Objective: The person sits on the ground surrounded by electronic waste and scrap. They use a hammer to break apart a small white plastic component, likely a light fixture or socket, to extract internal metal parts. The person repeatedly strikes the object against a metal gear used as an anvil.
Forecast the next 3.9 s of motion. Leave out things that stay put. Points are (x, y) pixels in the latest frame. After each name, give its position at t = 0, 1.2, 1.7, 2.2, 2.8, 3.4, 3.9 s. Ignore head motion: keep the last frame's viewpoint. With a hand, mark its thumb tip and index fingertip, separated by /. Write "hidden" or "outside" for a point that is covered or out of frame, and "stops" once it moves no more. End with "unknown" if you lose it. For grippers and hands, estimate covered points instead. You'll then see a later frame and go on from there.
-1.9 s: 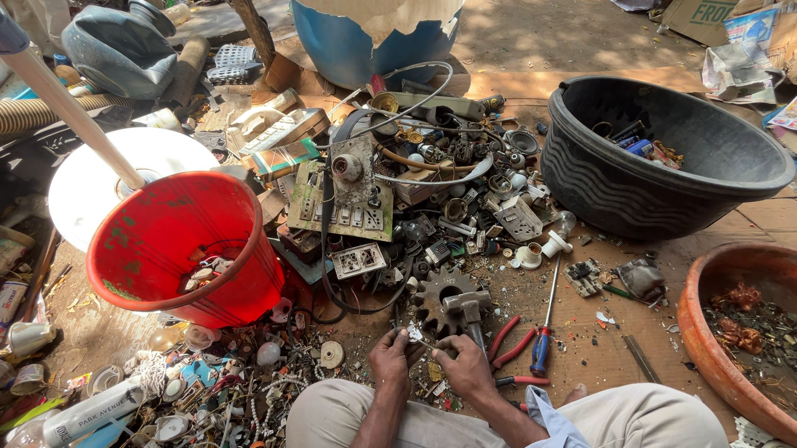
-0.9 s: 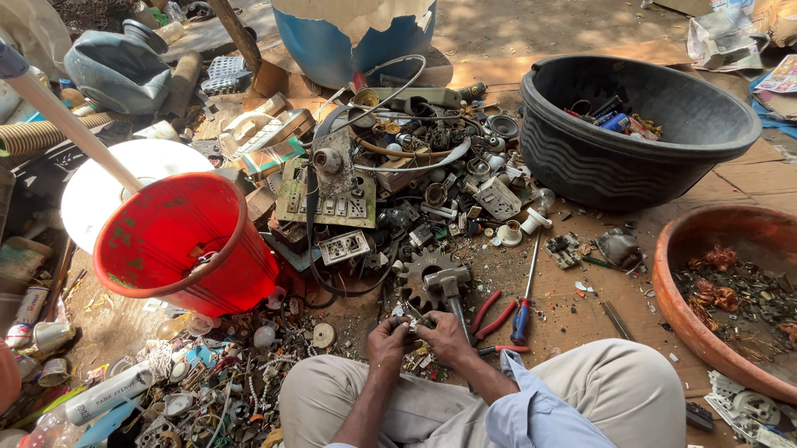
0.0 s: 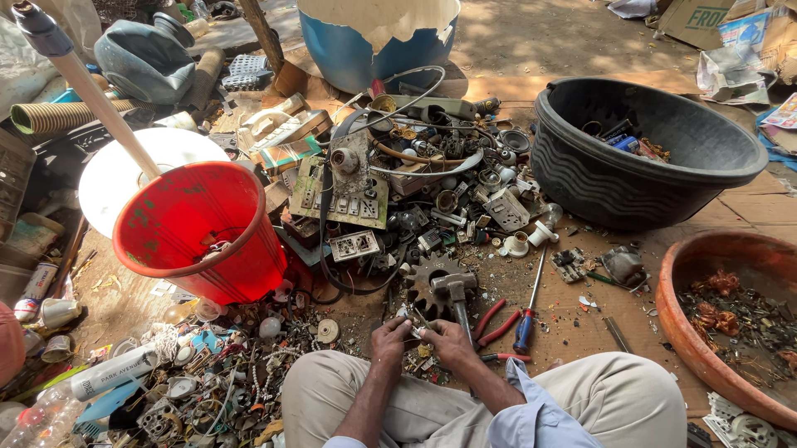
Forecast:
right hand: (420, 332)/(420, 333) (423, 336)/(418, 334) (424, 332)/(421, 329) (425, 332)/(423, 327) (434, 337)/(430, 323) (428, 333)/(438, 323) (428, 330)/(440, 333)

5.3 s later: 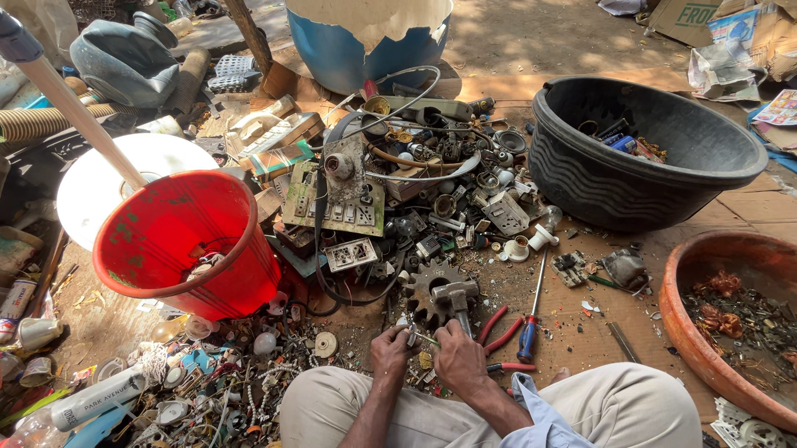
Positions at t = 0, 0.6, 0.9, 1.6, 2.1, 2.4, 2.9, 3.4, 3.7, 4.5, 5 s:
small white plastic electrical component: (407, 330) (408, 331) (409, 331) (421, 343) (422, 344) (422, 345) (423, 346) (422, 344) (421, 343) stops
left hand: (406, 330)/(409, 327) (406, 329)/(409, 326) (407, 330)/(410, 327) (415, 336)/(418, 335) (415, 335)/(421, 335) (415, 334)/(422, 336) (419, 335)/(424, 336) (418, 334)/(423, 336) (417, 333)/(423, 334) (412, 330)/(417, 329) (419, 335)/(422, 335)
right hand: (432, 346)/(440, 341) (431, 344)/(442, 345) (433, 346)/(442, 341) (428, 341)/(428, 335) (426, 341)/(430, 336) (427, 341)/(430, 339) (429, 341)/(430, 338) (429, 341)/(430, 337) (428, 342)/(429, 336) (430, 334)/(432, 323) (430, 336)/(435, 349)

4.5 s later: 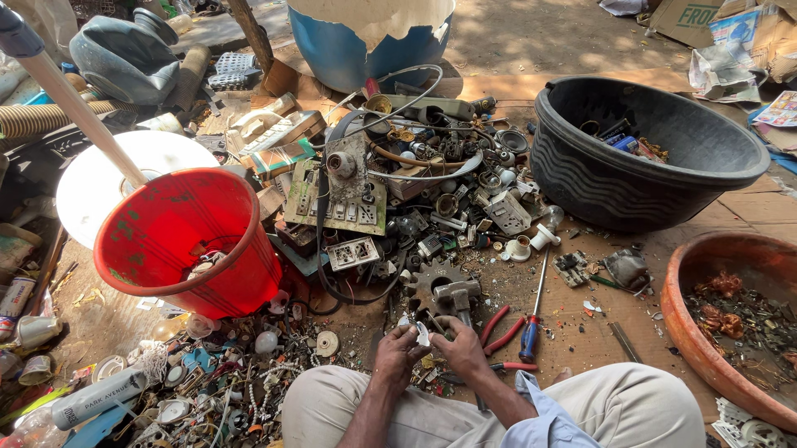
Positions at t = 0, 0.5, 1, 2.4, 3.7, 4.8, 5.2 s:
metal hammer: (463, 310) (463, 310) (463, 310) (463, 310) (463, 310) (452, 304) (436, 294)
small white plastic electrical component: (421, 333) (426, 337) (426, 329) (440, 345) (418, 327) (409, 289) (409, 289)
small green screwdriver: (440, 327) (435, 324) hidden hidden (430, 335) (501, 303) (501, 303)
left hand: (413, 329)/(417, 328) (419, 334)/(423, 334) (420, 329)/(428, 334) (434, 343)/(434, 350) (411, 327)/(412, 321) (411, 295)/(406, 282) (414, 293)/(404, 283)
right hand: (431, 333)/(433, 322) (430, 334)/(436, 348) (437, 332)/(438, 343) (448, 338)/(445, 354) (416, 340)/(414, 339) (453, 303)/(446, 310) (431, 311)/(445, 296)

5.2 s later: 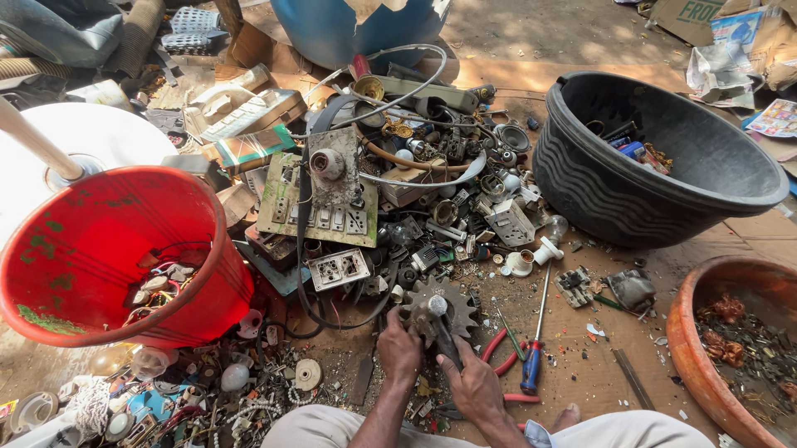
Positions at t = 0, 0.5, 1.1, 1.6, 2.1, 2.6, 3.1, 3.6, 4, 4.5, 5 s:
metal hammer: (446, 337) (451, 332) (459, 329) (455, 325) (462, 317) (456, 323) (479, 344) (480, 334) (478, 328) stops
small white plastic electrical component: (406, 317) (401, 321) (401, 321) (402, 320) (401, 315) (400, 317) (399, 323) (392, 328) (394, 329) (409, 331) (418, 340)
left hand: (412, 324)/(401, 310) (406, 328)/(398, 315) (406, 327)/(397, 314) (411, 321)/(401, 320) (408, 325)/(398, 320) (407, 325)/(399, 319) (409, 325)/(400, 320) (398, 333)/(390, 325) (401, 333)/(394, 324) (422, 336)/(411, 324) (435, 344)/(424, 334)
right hand: (439, 356)/(452, 335) (444, 351)/(462, 334) (451, 344)/(470, 316) (452, 343)/(468, 314) (456, 336)/(470, 312) (449, 342)/(463, 320) (467, 344)/(469, 349) (456, 366)/(457, 360) (440, 392)/(451, 394) (521, 338)/(516, 326) (561, 319)/(559, 310)

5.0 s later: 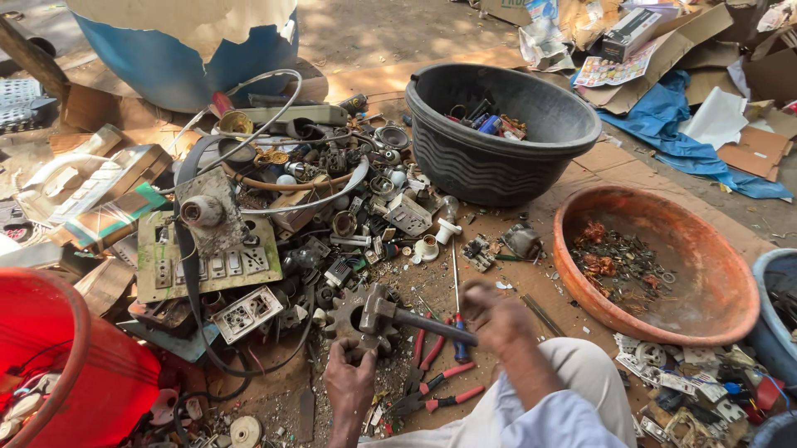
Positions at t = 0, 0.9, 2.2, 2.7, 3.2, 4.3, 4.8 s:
metal hammer: (408, 320) (389, 336) (384, 340) (386, 332) (384, 340) (393, 339) (411, 338)
small white plastic electrical component: (354, 352) (342, 339) (345, 338) (346, 336) (345, 334) (345, 336) (332, 342)
left hand: (371, 350)/(359, 344) (354, 341)/(341, 337) (349, 345)/(339, 339) stops
right hand: (472, 288)/(469, 281) (397, 342)/(399, 355) (390, 346)/(396, 361) (393, 341)/(398, 355) (390, 346)/(395, 361) (398, 344)/(400, 360) (398, 356)/(415, 351)

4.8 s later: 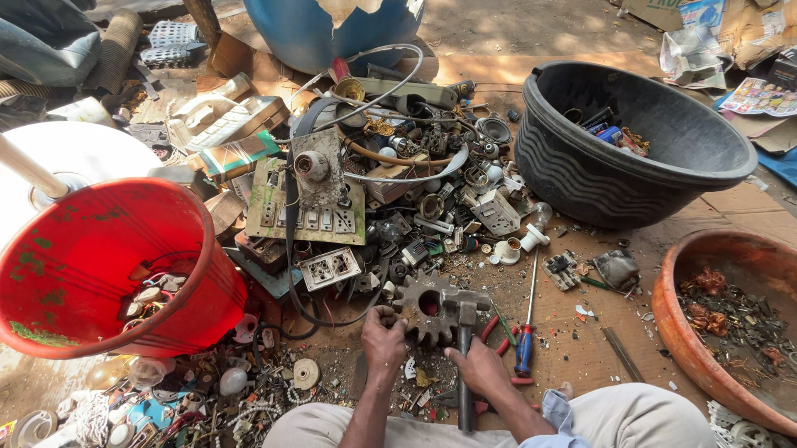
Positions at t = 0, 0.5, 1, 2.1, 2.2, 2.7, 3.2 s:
metal hammer: (464, 336) (467, 318) stops
small white plastic electrical component: (390, 319) (420, 333) (413, 335) (428, 329) (430, 329) (413, 323) (397, 310)
left hand: (404, 321)/(394, 314) (430, 341)/(424, 335) (425, 340)/(418, 333) (418, 324)/(418, 308) (421, 328)/(423, 315) (401, 319)/(400, 311) (391, 313)/(387, 308)
right hand: (448, 350)/(466, 350) (447, 335)/(443, 338) (464, 325)/(453, 325) (443, 324)/(427, 320) (445, 317)/(429, 315) (427, 328)/(426, 322) (416, 313)/(415, 312)

